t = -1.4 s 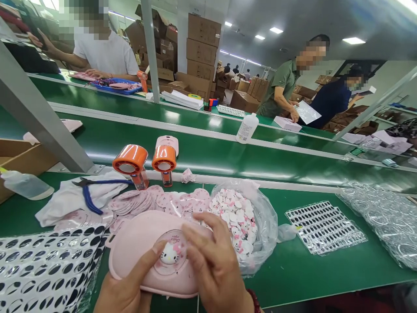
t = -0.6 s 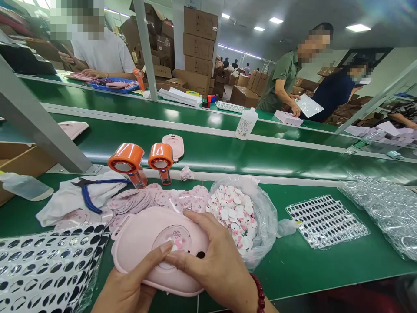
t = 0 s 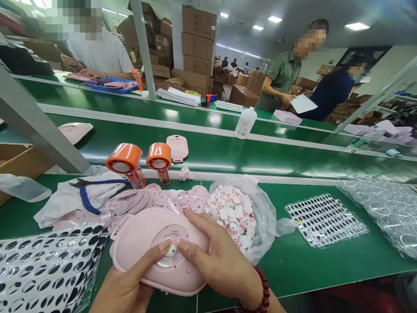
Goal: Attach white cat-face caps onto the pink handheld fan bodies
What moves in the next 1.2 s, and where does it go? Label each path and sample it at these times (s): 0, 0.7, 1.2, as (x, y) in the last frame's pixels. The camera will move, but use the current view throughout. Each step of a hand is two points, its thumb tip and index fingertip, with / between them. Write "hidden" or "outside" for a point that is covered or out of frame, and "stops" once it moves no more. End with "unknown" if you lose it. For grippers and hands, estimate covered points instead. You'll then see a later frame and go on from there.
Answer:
white cat-face cap: (171, 248) (180, 246) (178, 245)
left hand: (171, 245)/(152, 220) (180, 244)/(158, 215) (182, 243)/(159, 216)
right hand: (175, 250)/(183, 212) (168, 272)/(183, 215) (180, 256)/(186, 211)

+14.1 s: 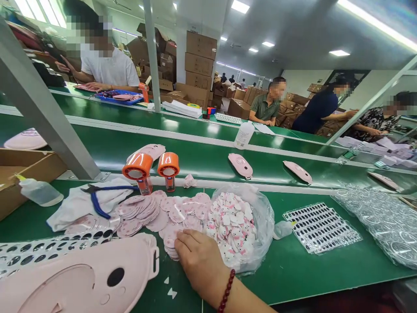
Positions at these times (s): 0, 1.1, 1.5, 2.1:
pink oval fan body: hidden (158, 267) (172, 265) (173, 261)
round pink printed disc: hidden (169, 269) (183, 271) (180, 264)
right hand: (177, 249)/(171, 246) (176, 309)/(173, 277) (193, 265)/(195, 240) (277, 228)/(290, 223)

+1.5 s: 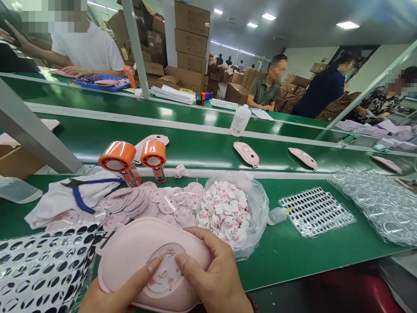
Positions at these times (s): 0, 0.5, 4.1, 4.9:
pink oval fan body: (153, 263) (159, 255) (153, 251) (149, 264)
round pink printed disc: (166, 268) (167, 258) (167, 252) (162, 264)
white cat-face cap: hidden hidden (188, 236) (157, 266)
small glue bottle with yellow tip: (278, 215) (277, 215) (270, 211) (270, 211)
right hand: (176, 262)/(181, 234) (269, 216)/(283, 210) (189, 243)/(190, 235) (165, 269)/(163, 251)

